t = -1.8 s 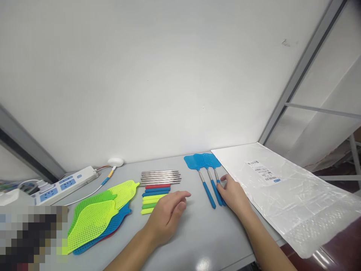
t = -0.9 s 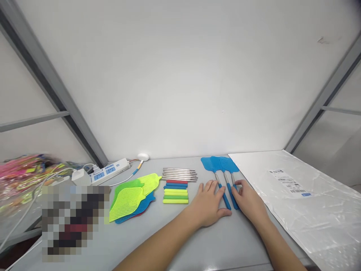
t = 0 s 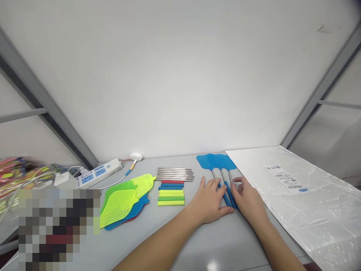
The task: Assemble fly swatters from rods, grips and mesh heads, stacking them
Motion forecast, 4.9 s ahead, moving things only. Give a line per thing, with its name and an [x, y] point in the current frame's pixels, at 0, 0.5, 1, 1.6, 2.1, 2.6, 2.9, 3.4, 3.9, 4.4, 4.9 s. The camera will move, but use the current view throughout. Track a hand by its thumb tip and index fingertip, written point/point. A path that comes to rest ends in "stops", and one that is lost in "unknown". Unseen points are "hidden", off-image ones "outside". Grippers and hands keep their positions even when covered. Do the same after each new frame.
yellow-green handle grip: [171, 203] [171, 203] [173, 206] [172, 207] [178, 217] [178, 206] [164, 198] [165, 191] [168, 196] [170, 198] [161, 201]
telescopic metal rod: [175, 168] [175, 168] [175, 168] [175, 168] [173, 169] [173, 163] [172, 158] [202, 184] [198, 196] [198, 197] [187, 201]
left hand: [238, 213]/[229, 187] [214, 226]/[212, 205] [180, 208]/[176, 207] [177, 211]/[168, 212] [181, 224]/[173, 220] [179, 212]/[176, 211] [169, 200]/[169, 200] [164, 190]/[166, 197] [171, 195]/[172, 201] [172, 198]/[174, 199] [137, 172]/[164, 177]
right hand: [233, 184]/[234, 183] [230, 191]/[232, 188] [181, 166]/[182, 170] [176, 168]/[177, 170] [175, 169]/[177, 170] unknown

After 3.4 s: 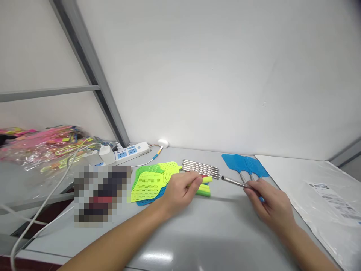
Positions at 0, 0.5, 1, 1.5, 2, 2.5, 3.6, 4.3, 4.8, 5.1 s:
yellow-green handle grip: [202, 181] [201, 190] [202, 193] [197, 195] [196, 197] [198, 200] [168, 154] [177, 165] [181, 173] [180, 172]
telescopic metal rod: [238, 183] [229, 194] [229, 195] [219, 196] [211, 198] hidden [171, 139] [188, 154] [198, 162] [197, 162]
yellow-green mesh swatter head: [147, 186] [147, 186] [147, 186] [147, 186] [147, 186] [147, 186] [155, 193] [178, 225] [181, 232] [185, 229]
left hand: [199, 180]/[199, 188] [205, 187]/[204, 193] [205, 190]/[206, 192] [175, 156]/[200, 167] [169, 158]/[199, 171] [184, 164]/[206, 178] [169, 149]/[170, 152] [183, 163]/[184, 165] [189, 170]/[190, 168] [190, 170]/[190, 170]
right hand: [247, 189]/[246, 188] [242, 197]/[239, 194] [240, 199]/[239, 194] [227, 198]/[222, 195] [228, 206]/[211, 201] [223, 202]/[209, 197] [151, 227]/[150, 201] [175, 269]/[174, 221] outside/[177, 225] [178, 247]/[181, 205]

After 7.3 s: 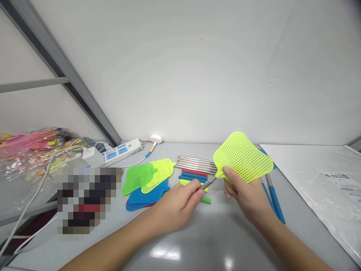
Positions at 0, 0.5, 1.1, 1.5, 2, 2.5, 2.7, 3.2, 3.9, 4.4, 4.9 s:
yellow-green handle grip: hidden [169, 240] [163, 231] [164, 224] [155, 238] [154, 240] [153, 241] hidden hidden hidden hidden
telescopic metal rod: [207, 184] [203, 195] [206, 195] [206, 189] [219, 183] [220, 189] [220, 186] [251, 166] [276, 163] [291, 167] [295, 164]
yellow-green mesh swatter head: [242, 158] [227, 167] [244, 160] [254, 149] [278, 137] [283, 143] [289, 139] [360, 122] outside outside outside
left hand: [204, 192]/[196, 203] [208, 196]/[215, 209] [202, 193]/[188, 213] [199, 189]/[202, 213] [203, 191]/[194, 213] [204, 195]/[195, 216] [204, 194]/[194, 215] [198, 195]/[187, 208] [196, 188]/[185, 190] [193, 183]/[180, 184] [183, 173]/[170, 175]
right hand: [223, 168]/[231, 181] [205, 185]/[215, 203] [221, 177]/[223, 186] [219, 174]/[216, 177] [237, 162]/[232, 168] [206, 188]/[205, 197] [212, 185]/[208, 195] [282, 144]/[267, 156] [267, 151]/[253, 159] [273, 152]/[262, 170] [270, 148]/[261, 163]

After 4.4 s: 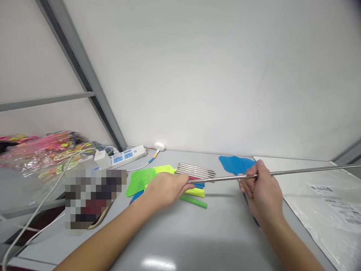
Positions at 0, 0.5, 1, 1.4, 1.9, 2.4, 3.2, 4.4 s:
yellow-green handle grip: hidden hidden [129, 176] [132, 166] hidden hidden hidden [169, 177]
telescopic metal rod: [271, 174] [274, 172] [259, 175] [250, 170] [277, 177] [270, 179] [273, 197] [248, 173]
yellow-green mesh swatter head: outside outside outside outside hidden hidden hidden [342, 174]
left hand: [192, 186]/[180, 188] [183, 177]/[172, 179] [185, 179]/[173, 182] [176, 170]/[164, 173] [182, 176]/[171, 177] [190, 183]/[177, 184] [207, 203]/[192, 202] [181, 173]/[169, 177]
right hand: [257, 162]/[249, 177] [255, 158]/[249, 171] [253, 160]/[241, 175] [274, 156]/[262, 171] [259, 161]/[254, 175] [247, 165]/[237, 177] [219, 182]/[201, 185] [283, 163]/[278, 170]

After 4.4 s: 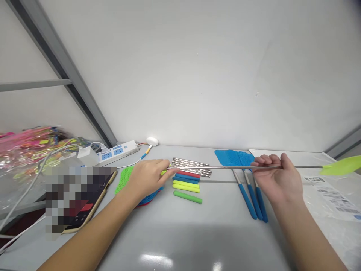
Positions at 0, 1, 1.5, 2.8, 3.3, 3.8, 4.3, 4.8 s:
yellow-green handle grip: [161, 173] hidden hidden hidden hidden hidden hidden [217, 229]
telescopic metal rod: [244, 167] [225, 174] [231, 182] [204, 154] [204, 165] [192, 178] [198, 176] [197, 193]
yellow-green mesh swatter head: [344, 166] [308, 173] [320, 181] [277, 151] [260, 157] [232, 174] [241, 166] [174, 157]
left hand: [174, 169]/[161, 173] [171, 166]/[162, 175] [185, 179]/[172, 182] [164, 158]/[160, 158] [176, 168]/[169, 169] [188, 180]/[177, 183] [187, 183]/[190, 178] [212, 214]/[213, 219]
right hand: [279, 156]/[275, 163] [245, 160]/[232, 164] [238, 165]/[214, 170] [269, 151]/[263, 150] [251, 158]/[248, 159] [216, 176]/[219, 196] [225, 169]/[225, 180] [199, 191]/[195, 194]

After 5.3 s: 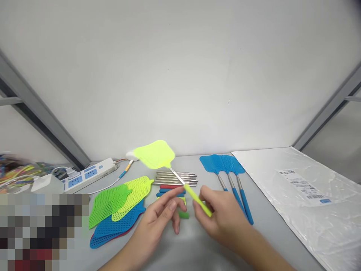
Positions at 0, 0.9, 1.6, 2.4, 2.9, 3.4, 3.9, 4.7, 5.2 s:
yellow-green handle grip: [198, 200] [238, 193] [240, 201] [238, 200] [237, 200] [236, 199] [233, 197] [236, 199] [235, 195]
telescopic metal rod: [177, 176] [226, 175] [230, 179] stops
yellow-green mesh swatter head: [153, 154] [217, 159] [220, 162] [217, 162] [217, 162] [218, 163] [219, 163] [222, 162] [222, 162]
left hand: [176, 202]/[184, 192] [179, 220]/[187, 222] [177, 217]/[184, 218] [176, 217]/[185, 217] [177, 217]/[184, 217] [176, 214]/[183, 215] [177, 214]/[183, 214] [175, 217]/[183, 216] [176, 218]/[184, 217]
right hand: [200, 207]/[210, 214] [236, 193]/[241, 197] [240, 203]/[241, 199] [237, 202]/[235, 194] [238, 202]/[235, 194] [238, 202]/[232, 192] [237, 202]/[228, 192] [233, 198]/[229, 195] [237, 194]/[234, 194]

